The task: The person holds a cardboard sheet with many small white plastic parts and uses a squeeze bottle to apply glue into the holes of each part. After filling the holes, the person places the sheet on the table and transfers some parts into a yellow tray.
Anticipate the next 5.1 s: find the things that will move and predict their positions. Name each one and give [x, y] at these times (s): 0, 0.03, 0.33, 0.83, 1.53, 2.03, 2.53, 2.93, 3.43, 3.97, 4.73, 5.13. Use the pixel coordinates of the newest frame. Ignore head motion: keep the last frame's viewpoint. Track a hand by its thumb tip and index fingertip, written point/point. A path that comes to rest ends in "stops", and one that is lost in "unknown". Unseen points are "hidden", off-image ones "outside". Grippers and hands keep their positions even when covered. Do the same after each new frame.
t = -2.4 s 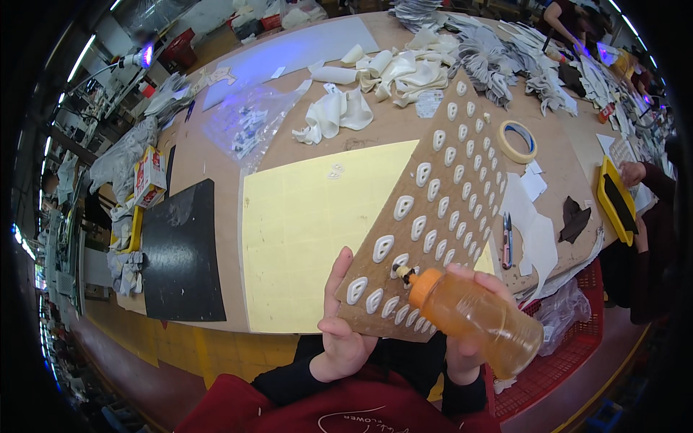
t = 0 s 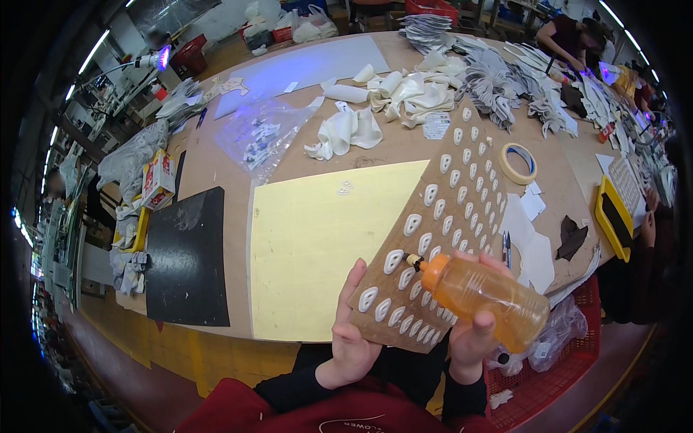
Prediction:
cardboard sheet with white plastic parts: [447, 230] [447, 230] [449, 225] [435, 227] [436, 223] [436, 221] [436, 221] [439, 223] [441, 223] [438, 221] stops
orange glue squeeze bottle: [484, 300] [484, 301] [478, 310] [509, 317] [491, 338] [487, 335] [482, 347] [478, 358] [480, 352] [484, 346] [512, 340] [490, 329]
right hand: [485, 320]/[485, 252] [485, 321]/[486, 253] [483, 333]/[472, 263] [548, 330]/[511, 280] [504, 343]/[490, 316] [499, 340]/[485, 313] [490, 357]/[480, 322] [472, 375]/[480, 330] [465, 368]/[484, 323] [477, 361]/[487, 319] [535, 344]/[516, 316] [508, 334]/[489, 304]

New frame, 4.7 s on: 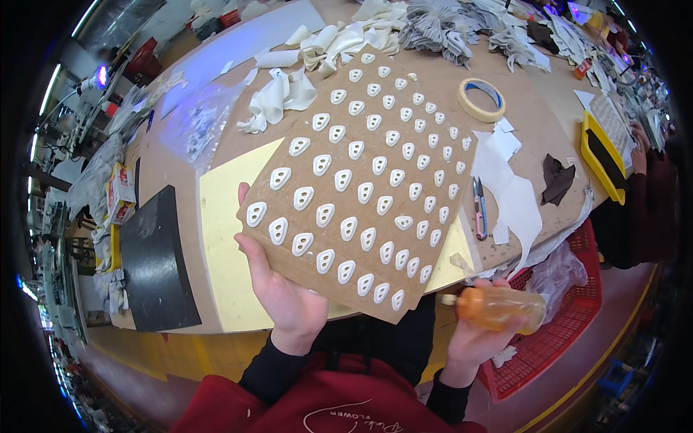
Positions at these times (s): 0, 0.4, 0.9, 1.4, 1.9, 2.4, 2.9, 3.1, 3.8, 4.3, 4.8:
orange glue squeeze bottle: [498, 310] [467, 302] [458, 311] [451, 331] [454, 325] [458, 325] [451, 336] [449, 336] [460, 304] [452, 319] [443, 335]
right hand: [526, 313]/[501, 281] [489, 309]/[464, 270] [472, 322]/[455, 279] [447, 354]/[450, 292] [432, 346]/[455, 284] [446, 343]/[461, 286] [443, 356]/[447, 297] [440, 358]/[446, 295] [482, 315]/[461, 269] [461, 335]/[452, 283] [425, 366]/[450, 294]

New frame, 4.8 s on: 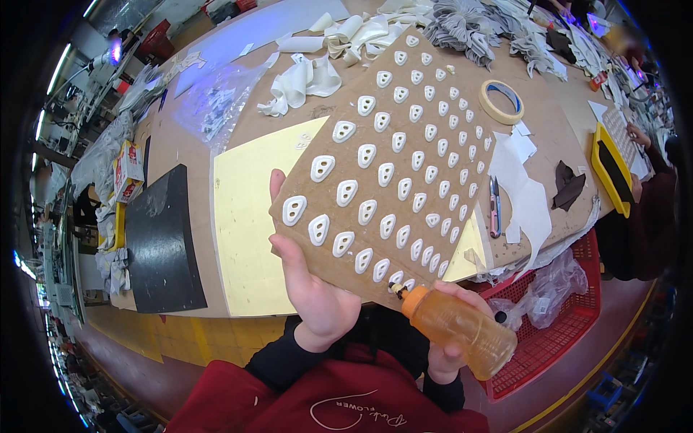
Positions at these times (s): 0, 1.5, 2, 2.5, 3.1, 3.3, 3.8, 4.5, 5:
orange glue squeeze bottle: [459, 327] [461, 330] [503, 314] [470, 291] [461, 313] [456, 324] [459, 314] [462, 311] [456, 322]
right hand: [441, 357]/[466, 288] [452, 359]/[465, 290] [531, 349]/[513, 273] [495, 303]/[469, 254] [472, 331]/[460, 273] [460, 349]/[458, 282] [441, 347]/[464, 272] [439, 345]/[465, 268] [429, 353]/[457, 282]

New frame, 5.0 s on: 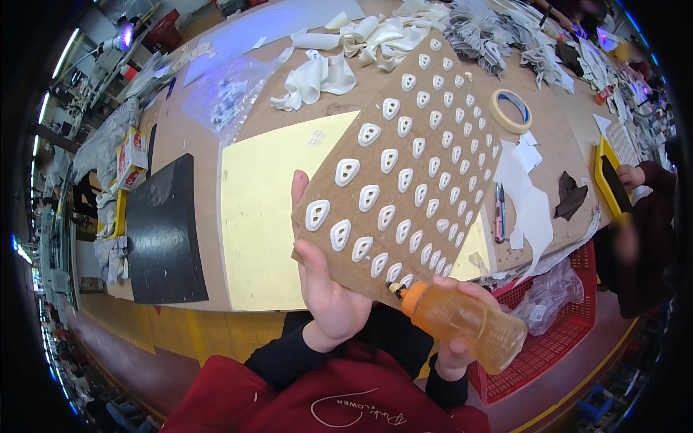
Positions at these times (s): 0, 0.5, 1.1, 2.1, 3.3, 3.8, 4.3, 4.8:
orange glue squeeze bottle: [465, 322] [486, 302] [474, 295] [465, 332] [484, 304] [480, 283] [472, 308] [470, 318]
right hand: [437, 352]/[466, 283] [496, 328]/[502, 266] [493, 312]/[473, 257] [458, 369]/[470, 286] [523, 311]/[470, 263] [510, 300]/[475, 243] [491, 336]/[472, 264] [471, 354]/[473, 263]

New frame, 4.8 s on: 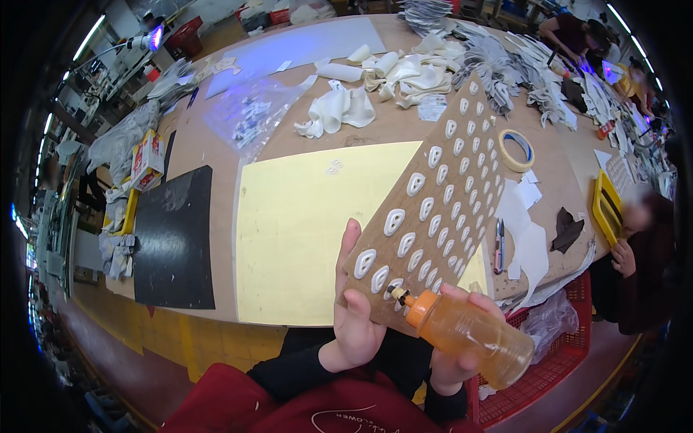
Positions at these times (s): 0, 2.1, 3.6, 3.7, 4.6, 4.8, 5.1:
cardboard sheet with white plastic parts: [442, 211] [421, 209] [433, 214] [433, 215] hidden hidden hidden
orange glue squeeze bottle: [470, 334] [469, 287] [459, 320] [460, 318] [454, 330] [456, 323] [481, 310]
left hand: [345, 293]/[350, 223] [314, 285]/[337, 225] [327, 304]/[349, 237] [327, 304]/[349, 237] unknown
right hand: [471, 364]/[474, 288] [491, 295]/[463, 249] [437, 351]/[463, 270] [439, 348]/[464, 268] [441, 362]/[457, 284] [443, 354]/[463, 275] [495, 334]/[484, 261]

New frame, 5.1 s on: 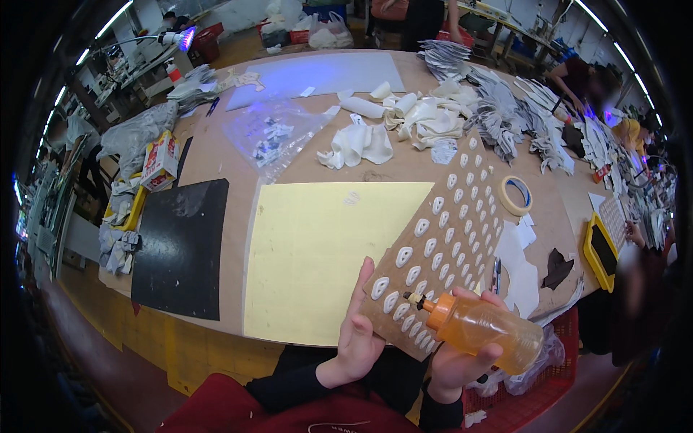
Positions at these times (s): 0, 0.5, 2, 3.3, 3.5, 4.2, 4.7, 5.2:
cardboard sheet with white plastic parts: hidden hidden [444, 247] [326, 156] [332, 113] [553, 150] [585, 192] [605, 208]
orange glue squeeze bottle: [484, 331] [465, 313] [464, 317] [441, 312] [427, 292] stops
right hand: [497, 350]/[486, 292] [478, 326]/[463, 280] [448, 336]/[465, 276] [456, 300]/[430, 301] [433, 288]/[407, 276] [394, 339]/[369, 326] [390, 367]/[385, 363] [401, 368]/[394, 365]

